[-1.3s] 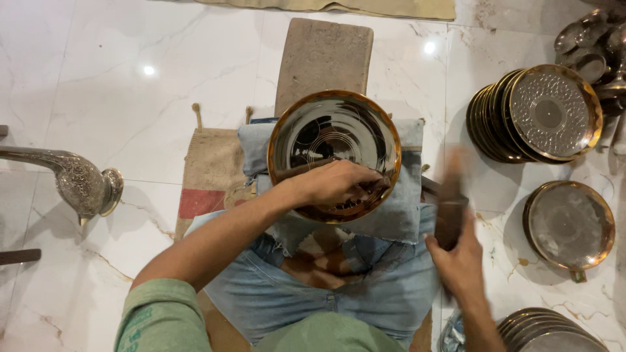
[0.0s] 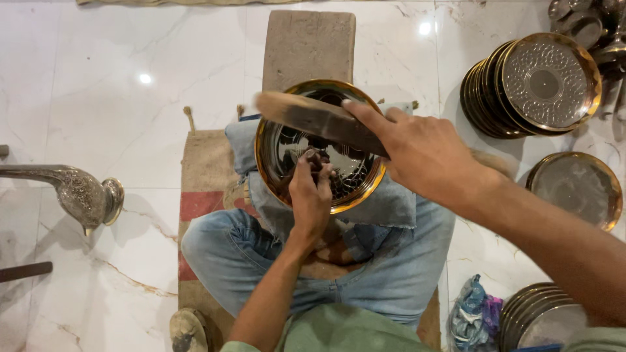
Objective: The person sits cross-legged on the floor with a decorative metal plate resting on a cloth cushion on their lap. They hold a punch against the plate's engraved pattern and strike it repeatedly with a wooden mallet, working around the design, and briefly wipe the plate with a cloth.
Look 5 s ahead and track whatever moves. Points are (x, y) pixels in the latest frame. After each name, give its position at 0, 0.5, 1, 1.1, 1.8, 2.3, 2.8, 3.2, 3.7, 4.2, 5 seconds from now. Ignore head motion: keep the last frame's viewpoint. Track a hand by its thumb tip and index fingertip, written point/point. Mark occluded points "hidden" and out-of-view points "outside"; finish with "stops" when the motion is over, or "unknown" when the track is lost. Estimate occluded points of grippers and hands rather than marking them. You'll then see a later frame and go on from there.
wooden mallet stick: (377, 135) (434, 151) (440, 218) (450, 218) (418, 137) (356, 119) (436, 145) (449, 168) (449, 184) (453, 178) (408, 137)
small metal punch: (314, 160) (352, 158) (369, 164) (371, 166) (299, 149) (305, 167) (331, 152) (360, 156) (357, 149) (365, 161) (301, 156)
left hand: (327, 165)/(320, 157) (352, 173)/(360, 152) (356, 180)/(379, 158) (358, 184)/(381, 161) (316, 149)/(302, 134) (323, 163)/(309, 159) (336, 163)/(335, 142) (355, 173)/(363, 150) (351, 165)/(365, 139) (351, 175)/(371, 155) (318, 157)/(306, 150)
right hand: (397, 150)/(354, 113) (431, 187)/(429, 144) (416, 235)/(455, 204) (420, 229)/(466, 202) (414, 165)/(420, 108) (369, 150)/(347, 91) (417, 161)/(387, 109) (430, 193)/(444, 147) (422, 206)/(461, 168) (419, 203)/(449, 164) (416, 149)/(381, 101)

